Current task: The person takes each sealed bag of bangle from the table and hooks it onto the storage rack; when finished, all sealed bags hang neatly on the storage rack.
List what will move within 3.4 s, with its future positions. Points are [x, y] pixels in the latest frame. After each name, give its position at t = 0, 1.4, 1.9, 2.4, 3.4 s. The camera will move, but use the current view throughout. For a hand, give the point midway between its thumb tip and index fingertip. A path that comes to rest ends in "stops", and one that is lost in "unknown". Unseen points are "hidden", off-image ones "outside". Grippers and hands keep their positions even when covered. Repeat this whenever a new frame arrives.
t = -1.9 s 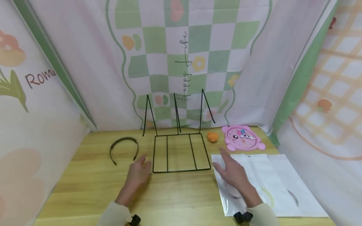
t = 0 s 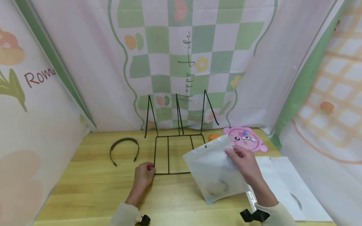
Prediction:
sealed bag with brown bangle: [218, 169] [162, 159] [157, 154] [158, 149] [157, 132]
right hand: [234, 151] [180, 141] [175, 136] [177, 132] [176, 119]

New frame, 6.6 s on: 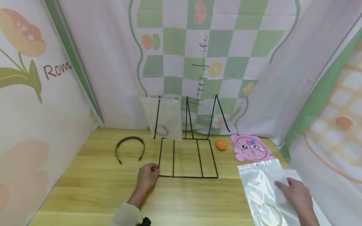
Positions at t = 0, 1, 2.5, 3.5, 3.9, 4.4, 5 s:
sealed bag with yellow-green bangle: [268, 193] [232, 163] [199, 157] [191, 140] [189, 134] [189, 128] [189, 124]
right hand: [289, 180] [251, 157] [221, 145] [212, 129] [211, 124] [211, 120] [210, 115]

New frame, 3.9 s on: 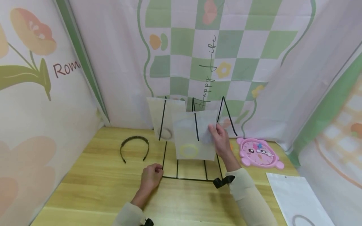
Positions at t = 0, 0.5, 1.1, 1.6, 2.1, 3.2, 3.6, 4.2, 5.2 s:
sealed bag with yellow-green bangle: [195, 136] [195, 130] [194, 125] [194, 122] stops
sealed bag with gray-brown bangle: [298, 203] [298, 203] [298, 203] [298, 203] [298, 203] [298, 203] [293, 197] [285, 186] [246, 161]
right hand: [217, 126] [217, 122] [216, 117] [218, 113] [239, 135] [308, 181] unknown

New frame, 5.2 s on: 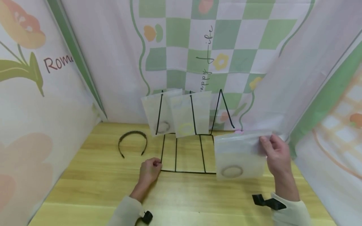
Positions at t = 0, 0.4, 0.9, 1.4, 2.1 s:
sealed bag with gray-brown bangle: [242, 155] [233, 151] [229, 146] [224, 131] [223, 119]
right hand: [268, 136] [260, 129] [257, 126] [251, 112] [246, 101]

